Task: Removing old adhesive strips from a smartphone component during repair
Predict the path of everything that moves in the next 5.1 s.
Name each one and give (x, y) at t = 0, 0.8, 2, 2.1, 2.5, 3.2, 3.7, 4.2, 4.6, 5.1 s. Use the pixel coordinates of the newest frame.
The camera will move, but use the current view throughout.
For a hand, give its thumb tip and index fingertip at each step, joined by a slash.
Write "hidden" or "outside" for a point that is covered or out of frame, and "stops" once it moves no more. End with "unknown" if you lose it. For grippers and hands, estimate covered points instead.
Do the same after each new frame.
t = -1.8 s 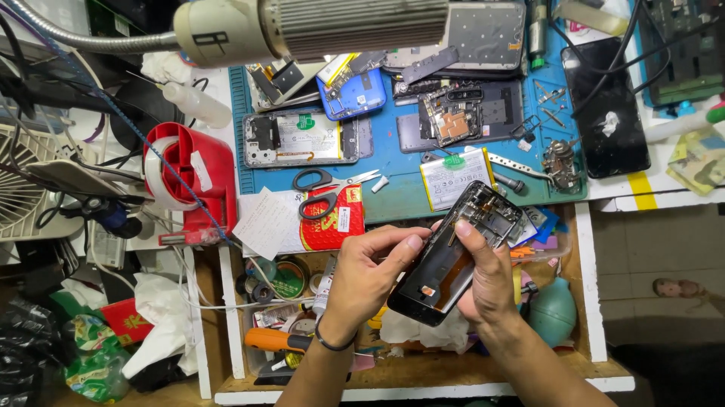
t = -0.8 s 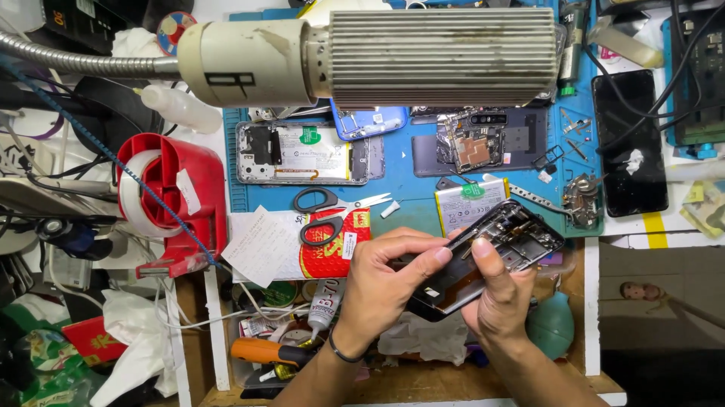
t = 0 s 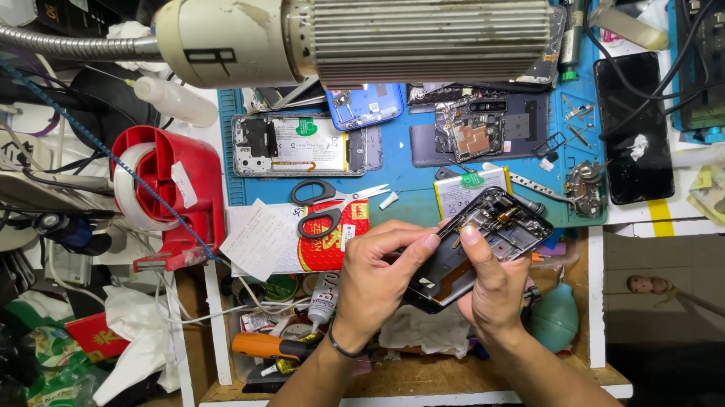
black smartphone frame: (472, 248) (467, 246) (467, 247) (465, 247) (457, 247) (456, 252) (459, 248) (446, 246) (456, 251) (457, 255)
left hand: (435, 240)/(441, 232) (430, 235)/(430, 236) (431, 238)/(428, 242) (427, 239)/(427, 242) (423, 244)/(423, 244) (420, 250)/(420, 250) (425, 246)/(424, 234) (418, 243)/(421, 236) (437, 257)/(435, 254) (429, 252)/(427, 264)
right hand: (467, 231)/(474, 208) (465, 225)/(477, 201) (461, 226)/(472, 207) (458, 228)/(472, 204) (448, 234)/(460, 212) (449, 233)/(461, 214) (456, 234)/(461, 211) (462, 227)/(467, 188) (448, 240)/(495, 200) (448, 239)/(487, 201)

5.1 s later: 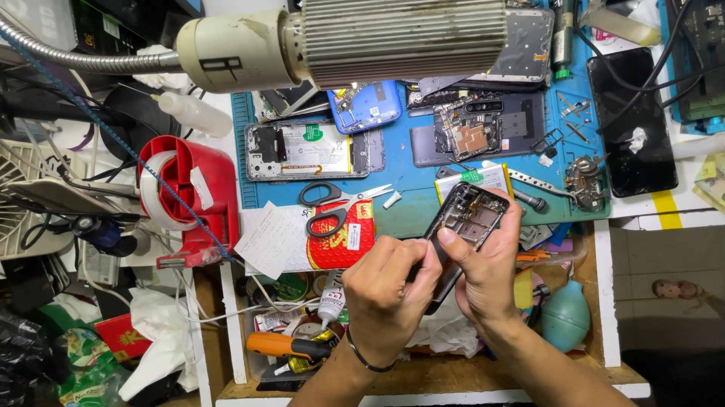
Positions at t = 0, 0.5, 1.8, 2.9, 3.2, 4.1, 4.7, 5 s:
left hand: (426, 242)/(424, 253) (430, 245)/(422, 268) (439, 254)/(435, 270) (444, 251)/(439, 245) (440, 246)/(436, 259) (438, 249)/(430, 266) (438, 252)/(426, 271) (440, 254)/(436, 262)
right hand: (446, 232)/(484, 195) (445, 234)/(484, 195) (446, 237)/(497, 177) (461, 226)/(511, 172) (460, 227)/(507, 175) (444, 234)/(499, 180) stops

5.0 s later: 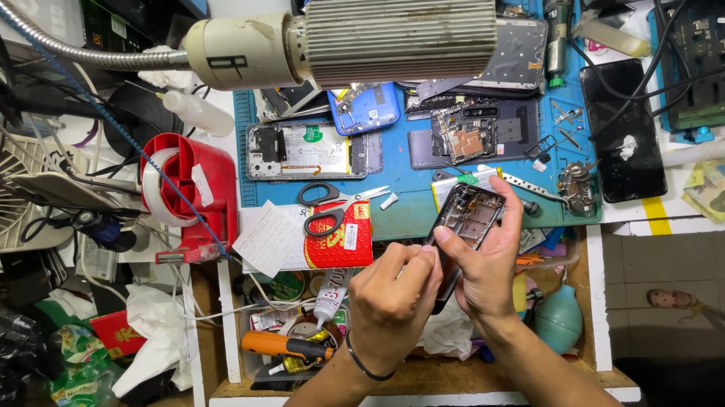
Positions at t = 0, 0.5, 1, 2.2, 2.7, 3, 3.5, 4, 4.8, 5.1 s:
black smartphone frame: (452, 243) (463, 242) (469, 242) (469, 240) (469, 240) (468, 241) (460, 241) (454, 249) stops
left hand: (434, 253)/(429, 261) (429, 256)/(430, 224) (437, 248)/(440, 239) (437, 243)/(440, 237) (436, 242)/(440, 240) (435, 240)/(439, 243) (429, 241)/(436, 232) (419, 243)/(427, 239) (425, 243)/(429, 239) (436, 251)/(430, 233)
right hand: (441, 231)/(493, 181) (455, 224)/(507, 178) (453, 227)/(514, 179) (450, 225)/(512, 180) (449, 225)/(512, 182) (447, 224)/(508, 181) (454, 219)/(506, 178) (428, 237)/(494, 180) (434, 230)/(488, 178) (441, 227)/(484, 178)

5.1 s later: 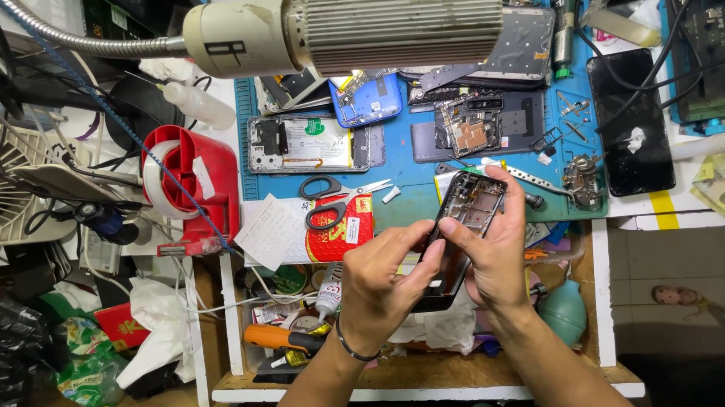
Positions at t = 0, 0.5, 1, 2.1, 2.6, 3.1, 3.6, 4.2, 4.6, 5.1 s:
left hand: (440, 245)/(434, 227) (450, 257)/(438, 225) (445, 249)/(437, 224) (438, 234)/(440, 220) (438, 231)/(437, 220) (431, 232)/(429, 216) (432, 230)/(432, 221) (433, 230)/(434, 222) (433, 229)/(432, 218) (428, 224)/(428, 216)
right hand: (445, 221)/(489, 171) (463, 215)/(492, 167) (465, 214)/(509, 173) (445, 218)/(514, 175) (455, 218)/(506, 178) (444, 227)/(505, 182) (443, 229)/(506, 186) (436, 233)/(506, 186) (439, 230)/(501, 186) (433, 228)/(496, 186)

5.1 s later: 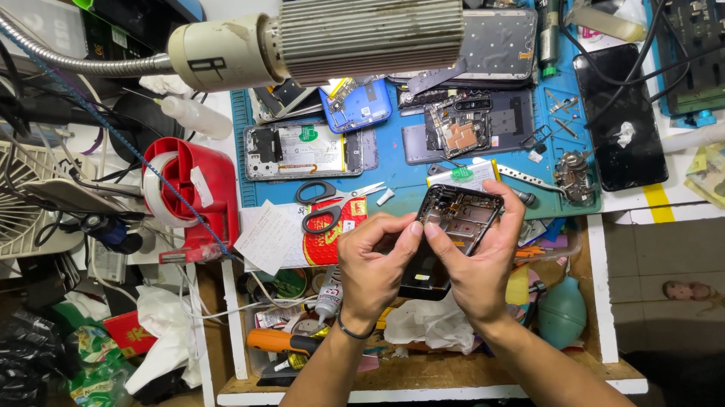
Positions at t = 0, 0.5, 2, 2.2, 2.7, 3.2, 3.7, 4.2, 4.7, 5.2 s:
left hand: (417, 224)/(418, 216) (427, 233)/(415, 202) (407, 239)/(414, 241) (411, 239)/(415, 243) (416, 238)/(421, 238) (427, 247)/(430, 234) (429, 247)/(431, 233) (433, 250)/(428, 224) (420, 246)/(432, 220) (423, 236)/(425, 205)
right hand: (424, 228)/(484, 185) (445, 210)/(490, 171) (437, 221)/(493, 172) (443, 218)/(496, 170) (447, 214)/(487, 166) (457, 211)/(482, 166) (457, 211)/(494, 166) (461, 207)/(490, 166) (450, 212)/(490, 168) (442, 216)/(500, 168)

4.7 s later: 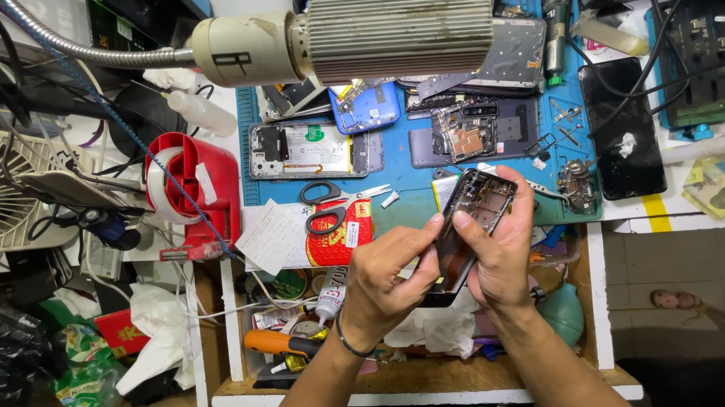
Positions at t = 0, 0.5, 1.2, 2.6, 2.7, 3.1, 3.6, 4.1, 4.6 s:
black smartphone frame: (462, 235) (465, 236) (457, 241) (475, 232) (475, 232) (480, 232) (469, 232) (472, 232) (457, 236)
left hand: (429, 249)/(442, 222) (433, 238)/(436, 208) (418, 227)/(426, 214) (441, 231)/(441, 224) (441, 229)/(442, 224) (444, 226)/(442, 225) (446, 213)/(444, 214) (440, 218)/(443, 228) (399, 217)/(402, 224)
right hand: (458, 216)/(498, 173) (449, 220)/(508, 174) (429, 235)/(495, 188) (460, 210)/(526, 175) (463, 211)/(533, 174) (457, 208)/(530, 176) (446, 211)/(519, 177) (456, 205)/(521, 169) (455, 207)/(498, 165)

